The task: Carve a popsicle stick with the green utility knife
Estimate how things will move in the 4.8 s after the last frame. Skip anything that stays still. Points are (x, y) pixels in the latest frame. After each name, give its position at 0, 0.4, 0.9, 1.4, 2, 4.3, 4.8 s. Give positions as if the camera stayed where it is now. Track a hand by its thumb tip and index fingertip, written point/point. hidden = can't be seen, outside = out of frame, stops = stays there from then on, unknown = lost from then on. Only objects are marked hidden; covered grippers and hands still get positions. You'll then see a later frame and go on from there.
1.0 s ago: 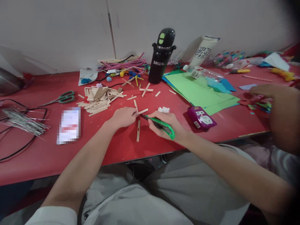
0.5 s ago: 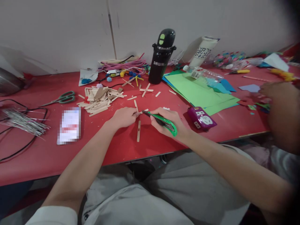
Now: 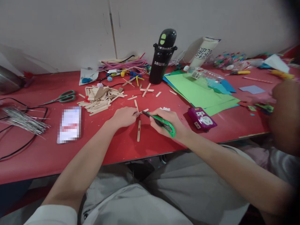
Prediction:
wooden popsicle stick: (143, 112) (143, 112) (143, 112) (143, 112) (143, 112) (141, 104) (140, 96)
left hand: (138, 113)/(136, 118) (138, 113)/(136, 118) (137, 113)/(136, 118) (138, 113)/(136, 118) (138, 113)/(136, 118) (136, 105)/(131, 111) (135, 100)/(130, 106)

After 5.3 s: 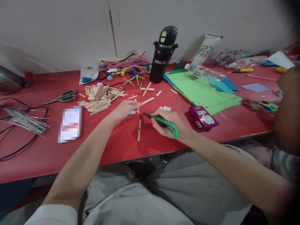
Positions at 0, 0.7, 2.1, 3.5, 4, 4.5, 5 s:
green utility knife: (165, 124) (172, 124) (165, 122) (165, 122) (165, 124) (165, 122) (164, 122)
wooden popsicle stick: (145, 103) (144, 112) stops
left hand: (141, 105)/(136, 111) (139, 112)/(136, 118) stops

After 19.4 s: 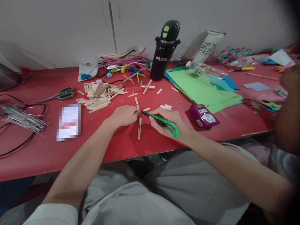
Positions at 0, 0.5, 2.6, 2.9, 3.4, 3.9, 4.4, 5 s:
green utility knife: (164, 121) (165, 124) (157, 124) stops
crumpled white tissue: (166, 107) (166, 107) (166, 107) (165, 109) (159, 110) (151, 107) (157, 106) (156, 107)
left hand: (138, 112)/(136, 118) (138, 112)/(136, 117) (137, 112)/(135, 118) (138, 112)/(135, 117) (144, 113)/(139, 110) (151, 106)/(147, 112) (155, 108)/(143, 114) (157, 112)/(145, 112)
right hand: (151, 119)/(152, 119) (152, 121)/(152, 121) (175, 173)/(159, 172) (163, 110)/(160, 109) (159, 108)/(161, 109) (152, 114)/(155, 108) (162, 101)/(160, 105) (163, 101)/(164, 106)

